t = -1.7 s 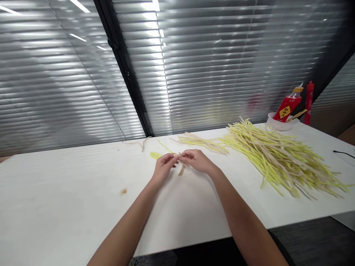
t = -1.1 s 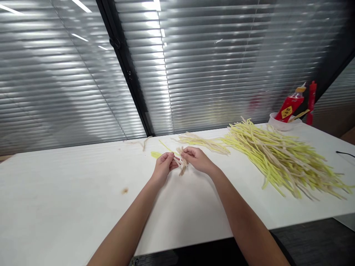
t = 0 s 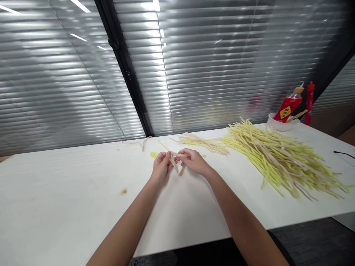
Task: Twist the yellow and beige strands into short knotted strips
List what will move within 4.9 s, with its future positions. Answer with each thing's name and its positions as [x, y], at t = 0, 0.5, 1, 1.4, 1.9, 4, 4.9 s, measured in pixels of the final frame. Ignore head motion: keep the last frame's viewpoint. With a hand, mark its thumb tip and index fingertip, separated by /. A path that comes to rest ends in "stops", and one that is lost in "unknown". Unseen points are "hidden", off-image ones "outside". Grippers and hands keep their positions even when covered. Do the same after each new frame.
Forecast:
beige pipe cleaner strand: [175, 160] [176, 163] [178, 165] [178, 164] [182, 163] hidden hidden
left hand: [172, 152]/[170, 156] [171, 152]/[170, 153] [177, 156]/[173, 146] [178, 157]/[183, 153] [183, 164]/[185, 171] [70, 152]/[74, 156] [188, 163]/[186, 160]
right hand: [180, 158]/[177, 157] [179, 159]/[177, 155] [177, 159]/[176, 157] [180, 161]/[179, 164] [186, 155]/[184, 158] [195, 153]/[193, 152] [208, 145]/[208, 146]

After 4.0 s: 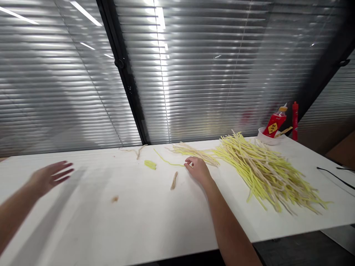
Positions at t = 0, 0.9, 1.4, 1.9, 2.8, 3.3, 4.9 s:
beige pipe cleaner strand: hidden hidden [194, 149] [189, 150] [178, 162] [173, 155] [180, 166]
left hand: [70, 159]/[73, 162] [180, 174]/[179, 171] [179, 171]/[179, 169] unknown
right hand: [187, 164]/[185, 163] [201, 157]/[201, 158] [205, 153]/[204, 154] [192, 156]/[193, 155] [178, 167]/[176, 165] [176, 164]/[176, 162] [194, 151]/[181, 154]

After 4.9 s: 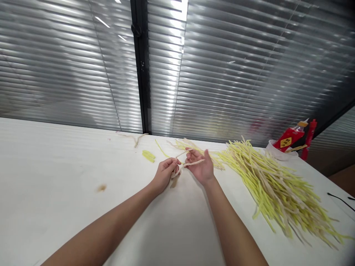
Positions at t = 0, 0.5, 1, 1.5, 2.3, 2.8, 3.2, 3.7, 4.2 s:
beige pipe cleaner strand: [184, 163] [181, 169] [182, 172] [180, 168] [179, 163] [178, 164] [180, 166] [179, 168] [178, 168]
right hand: [204, 149]/[187, 150] [182, 161]/[180, 160] [182, 163]/[182, 161] [182, 160]/[181, 158] [179, 159]/[179, 158] [177, 162]/[177, 159] [178, 161]/[181, 161] [181, 160]/[179, 158] [181, 163]/[176, 155]

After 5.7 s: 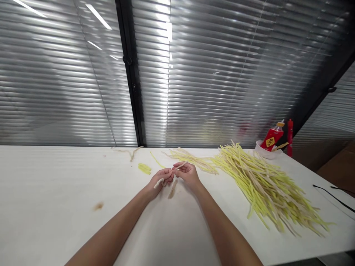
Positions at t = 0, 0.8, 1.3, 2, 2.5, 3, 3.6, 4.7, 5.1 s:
beige pipe cleaner strand: [171, 173] [169, 172] [173, 170] [175, 166] [178, 171] [178, 170] [175, 172] [171, 171] [169, 170]
left hand: [172, 172]/[170, 178] [173, 170]/[173, 173] [173, 168]/[177, 170] [174, 169]/[176, 177] [177, 171]/[179, 175] [177, 170]/[177, 171] [175, 171]/[173, 168] [169, 165]/[169, 166] [167, 165]/[166, 169]
right hand: [173, 171]/[174, 166] [164, 182]/[170, 161] [172, 170]/[174, 158] [175, 166]/[172, 163] [179, 164]/[179, 161] [180, 163]/[178, 163] [180, 163]/[180, 163] [175, 172]/[171, 173] [172, 173]/[169, 170]

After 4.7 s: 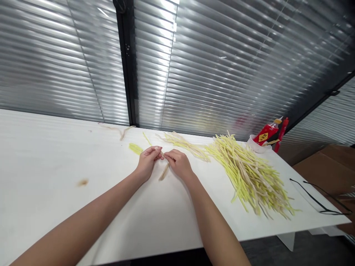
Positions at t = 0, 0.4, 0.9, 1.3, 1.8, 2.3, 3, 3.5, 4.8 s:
short twisted beige strip: [164, 173] [164, 173] [164, 173] [164, 173] [164, 173] [164, 173] [164, 173] [164, 173] [172, 175]
left hand: [161, 148]/[162, 149] [160, 148]/[158, 152] [160, 148]/[160, 151] [160, 148]/[159, 152] [161, 148]/[161, 150] [161, 148]/[162, 149] [167, 154]/[167, 152] [169, 163]/[170, 152] [169, 178]/[170, 177]
right hand: [167, 156]/[162, 157] [164, 157]/[161, 154] [165, 157]/[161, 157] [165, 157]/[162, 159] [167, 156]/[164, 158] [166, 157]/[165, 160] [172, 153]/[167, 147] [175, 155]/[167, 145] [186, 153]/[179, 146]

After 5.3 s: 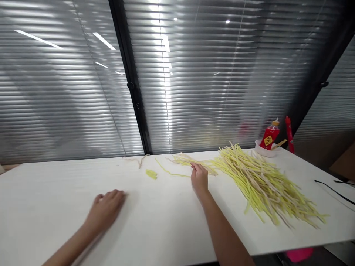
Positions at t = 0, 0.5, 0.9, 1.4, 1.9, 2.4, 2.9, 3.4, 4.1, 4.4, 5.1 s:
yellow pipe cleaner strand: [172, 174] [172, 174] [172, 174] [172, 174] [172, 174] [173, 181] [178, 184] stops
beige pipe cleaner strand: hidden hidden hidden hidden hidden hidden hidden [192, 164] [190, 167] [190, 168] [190, 175]
left hand: [115, 202]/[124, 197] [86, 187]/[90, 181] [169, 179]/[170, 172] [182, 189]/[185, 181] [184, 190]/[185, 177] [184, 190]/[187, 186] [184, 190]/[186, 189] [184, 190]/[186, 190] [184, 190]/[186, 189] [184, 190]/[187, 190] [184, 190]/[187, 183]
right hand: [196, 170]/[190, 164] [195, 169]/[189, 165] [196, 168]/[196, 158] [190, 168]/[194, 167] [195, 164]/[197, 163] [198, 163]/[197, 160] [196, 165]/[195, 164] [196, 168]/[195, 163] [193, 168]/[192, 168] [193, 168]/[192, 169] [194, 165]/[192, 164]

